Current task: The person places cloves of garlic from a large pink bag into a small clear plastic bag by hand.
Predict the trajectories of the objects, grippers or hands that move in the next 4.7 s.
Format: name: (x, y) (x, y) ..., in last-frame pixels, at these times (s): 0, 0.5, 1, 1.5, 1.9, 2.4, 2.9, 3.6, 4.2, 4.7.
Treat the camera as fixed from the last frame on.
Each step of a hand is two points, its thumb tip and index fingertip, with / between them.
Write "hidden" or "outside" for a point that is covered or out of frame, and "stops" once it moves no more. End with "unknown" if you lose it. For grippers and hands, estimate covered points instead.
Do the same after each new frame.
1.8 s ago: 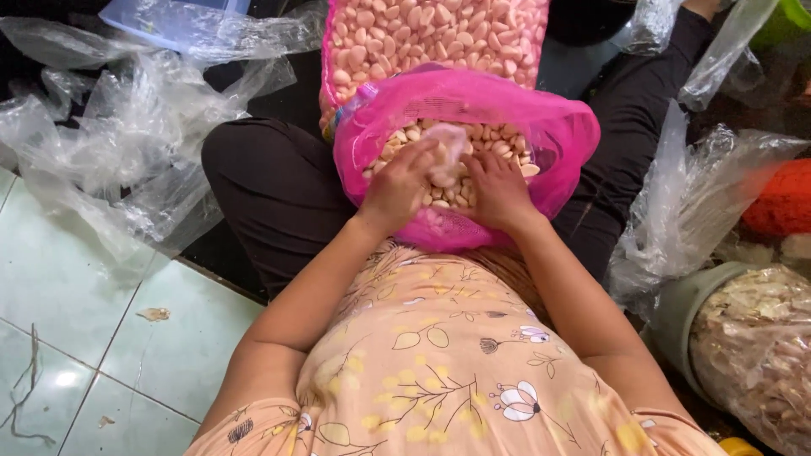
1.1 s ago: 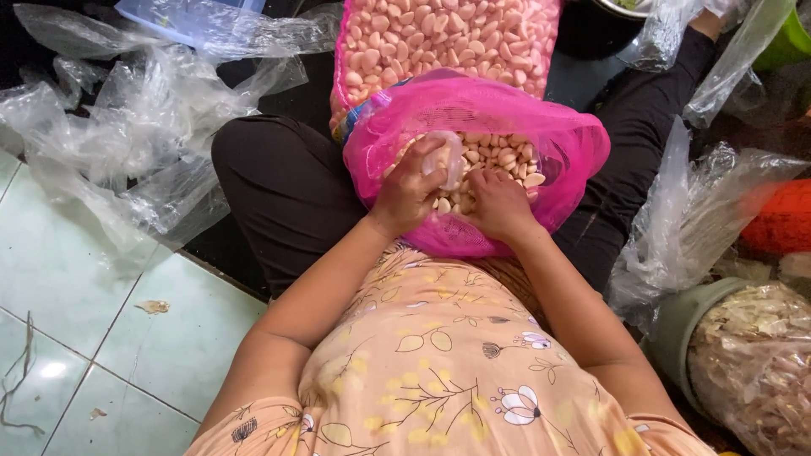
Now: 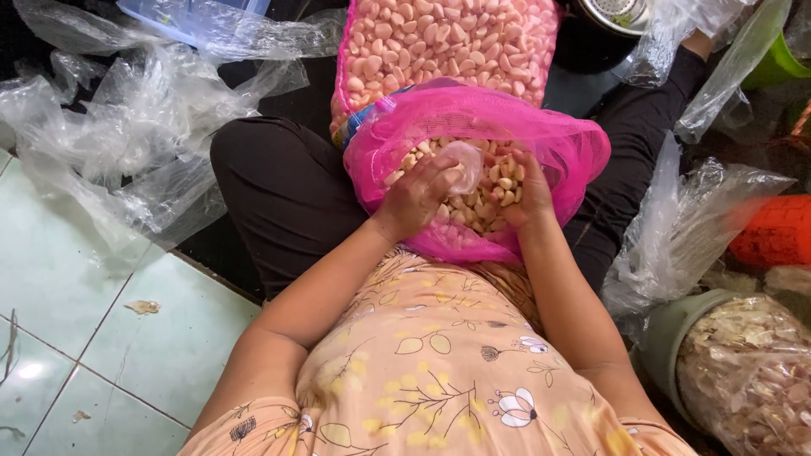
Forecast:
handful of garlic cloves: (507, 181) (513, 157) (512, 143) (513, 164) (508, 166) (537, 158) (485, 149) (460, 165) hidden hidden
left hand: (447, 188)/(461, 175) (454, 190)/(464, 183) (461, 198)/(465, 196) (464, 194)/(463, 192) (458, 190)/(461, 190) (462, 192)/(464, 192) (466, 195)/(466, 193) (462, 195)/(456, 189) (454, 182)/(441, 177) (467, 193)/(459, 188)
right hand: (519, 141)/(513, 170) (545, 129)/(519, 121) (510, 131)/(516, 115) (494, 165)/(500, 153) (477, 173)/(493, 162) (536, 140)/(538, 137) (479, 135)/(489, 128) (454, 211)/(470, 174) (446, 183)/(456, 157) (452, 189)/(453, 186)

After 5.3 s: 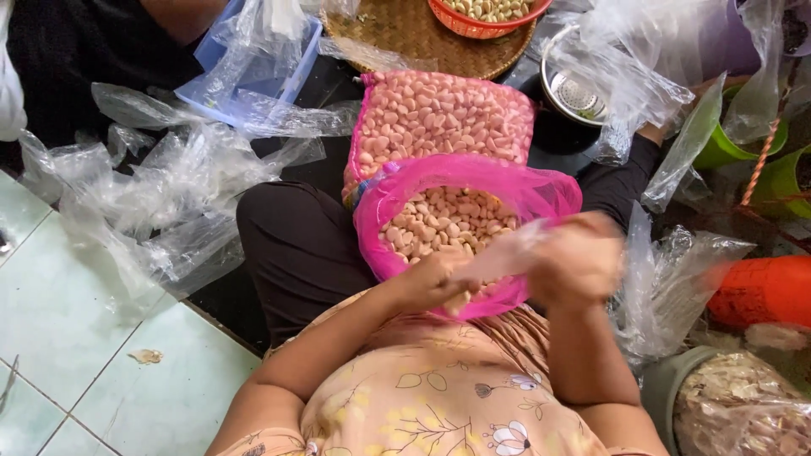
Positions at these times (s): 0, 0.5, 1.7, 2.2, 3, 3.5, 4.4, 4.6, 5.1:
small clear plastic bag: (488, 269) (464, 276) (460, 262) (447, 266) (447, 268) (444, 274) (442, 78) (447, 66) (459, 32)
left hand: (474, 283)/(468, 290) (474, 280)/(464, 259) (456, 266)/(460, 267) (440, 258)/(447, 255) (448, 252)/(449, 248) (443, 254)/(446, 259) (391, 224)/(386, 215) (404, 228)/(396, 219) (434, 248)/(439, 245)
right hand: (559, 228)/(590, 247) (480, 284)/(469, 243) (462, 240)/(456, 241) (434, 266)/(438, 251) (444, 246)/(458, 237) (448, 255)/(426, 250) (500, 84)/(482, 80) (519, 132)/(499, 116) (642, 314)/(665, 285)

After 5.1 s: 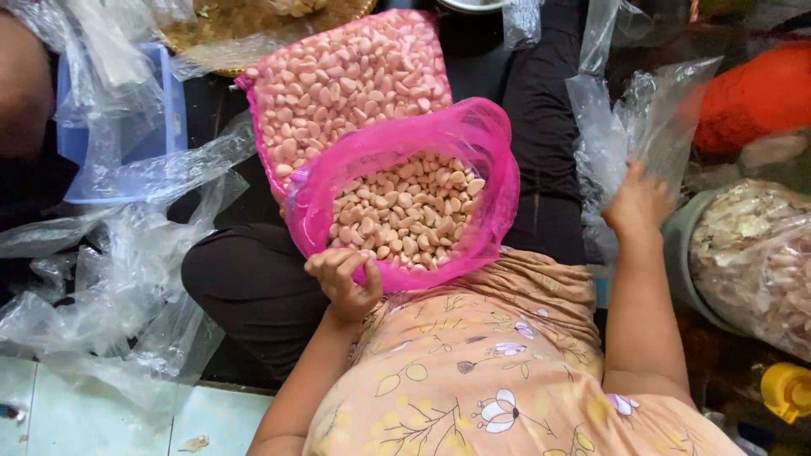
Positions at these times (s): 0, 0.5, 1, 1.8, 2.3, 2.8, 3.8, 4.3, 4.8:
small clear plastic bag: (621, 158) (500, 173) (447, 214) (378, 229) (371, 238) (366, 250) (347, 265) (336, 255) (327, 249)
left hand: (367, 256)/(366, 254) (463, 309)/(449, 252) (381, 269)/(382, 270) (394, 286)/(384, 286) (375, 265)/(372, 262) (358, 261)/(347, 253) (352, 291)/(363, 278) (345, 280)/(346, 275) (346, 268)/(341, 262)
right hand: (619, 204)/(632, 165) (469, 233)/(464, 213) (402, 259)/(416, 251) (387, 252)/(399, 249) (383, 263)/(389, 238) (390, 272)/(392, 271) (317, 208)/(341, 203) (332, 239)/(322, 201) (354, 246)/(354, 223)

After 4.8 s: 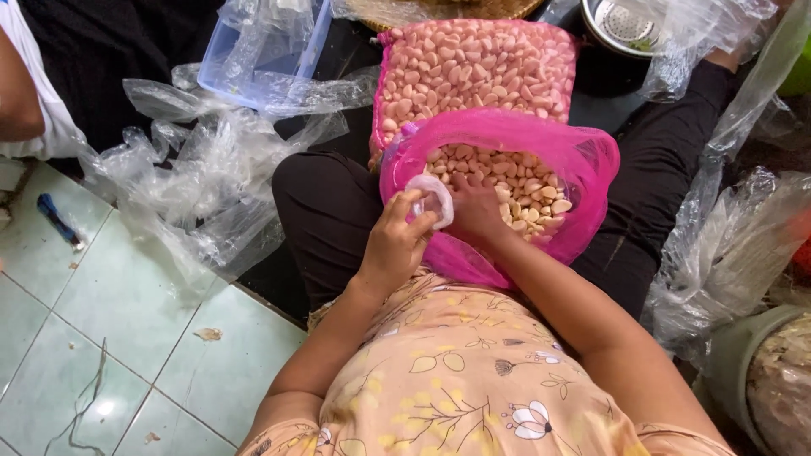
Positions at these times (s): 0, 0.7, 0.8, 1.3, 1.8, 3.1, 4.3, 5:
small clear plastic bag: (430, 201) (456, 209) (460, 211) (469, 212) (469, 209) (453, 207) (437, 183) (436, 180)
handful of garlic cloves: hidden (502, 194) (502, 191) (491, 189) (473, 206) (454, 205) hidden hidden
left hand: (439, 226)/(436, 219) (455, 228)/(458, 216) (458, 231)/(461, 216) (480, 234)/(475, 225) (480, 236)/(473, 230) (454, 227)/(453, 228) (436, 208)/(439, 194) (434, 201)/(441, 189)
right hand: (437, 215)/(446, 195) (508, 163)/(497, 168) (511, 156)/(516, 178) (504, 162)/(491, 158) (499, 177)/(480, 176) (466, 201)/(475, 180) (449, 191)/(457, 161) (454, 221)/(459, 189)

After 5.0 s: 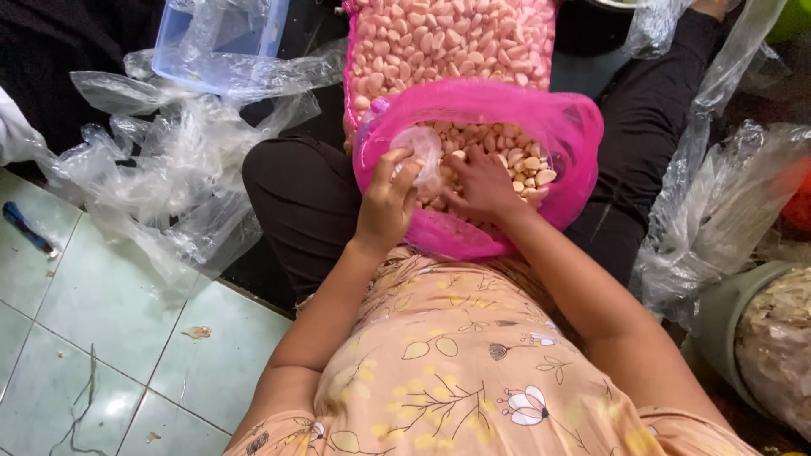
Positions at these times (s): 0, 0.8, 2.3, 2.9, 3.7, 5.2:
small clear plastic bag: (417, 157) (417, 160) (428, 174) (424, 171) (424, 156) (431, 178)
handful of garlic cloves: hidden hidden (444, 145) (428, 167) hidden hidden
left hand: (417, 180)/(422, 167) (427, 180)/(426, 171) (434, 204)/(439, 197) (430, 195)/(434, 190) (428, 181)/(432, 174) (446, 198)/(445, 195)
right hand: (441, 197)/(444, 163) (431, 189)/(432, 162) (455, 118)/(438, 141) (466, 131)/(451, 120) (433, 212)/(443, 179) (465, 108)/(448, 112)

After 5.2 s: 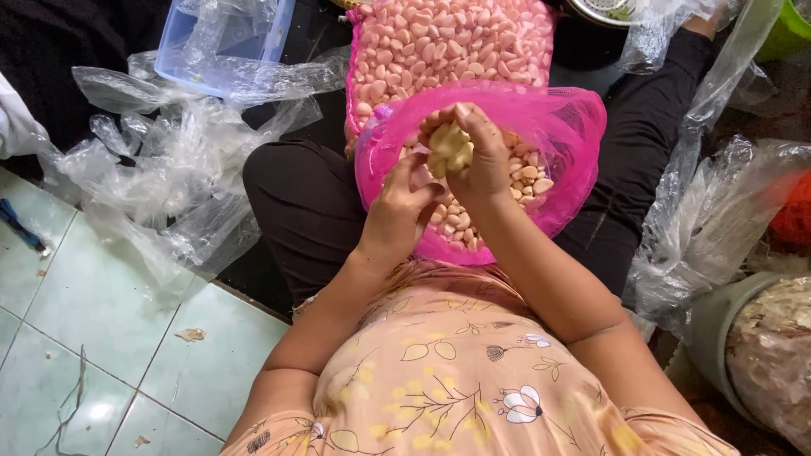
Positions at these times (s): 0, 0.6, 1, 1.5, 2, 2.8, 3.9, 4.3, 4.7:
small clear plastic bag: (428, 177) (429, 179) (425, 186) (426, 190) (436, 175) (446, 215) (446, 213) (433, 195) (424, 184)
handful of garlic cloves: (449, 149) (436, 168) (429, 181) (428, 184) (436, 182) hidden hidden hidden hidden
left hand: (442, 198)/(442, 194) (435, 201)/(436, 199) (434, 205)/(437, 203) (433, 204)/(434, 202) (435, 194)/(432, 198) (474, 250)/(468, 188) (460, 227)/(445, 210) (423, 201)/(435, 211) (429, 198)/(435, 212)
right hand: (463, 111)/(447, 114) (485, 121)/(433, 114) (479, 165)/(449, 125) (458, 144)/(459, 127) (444, 177)/(456, 136) (448, 241)/(454, 226) (467, 223)/(461, 213) (434, 237)/(445, 229) (485, 235)/(484, 232)

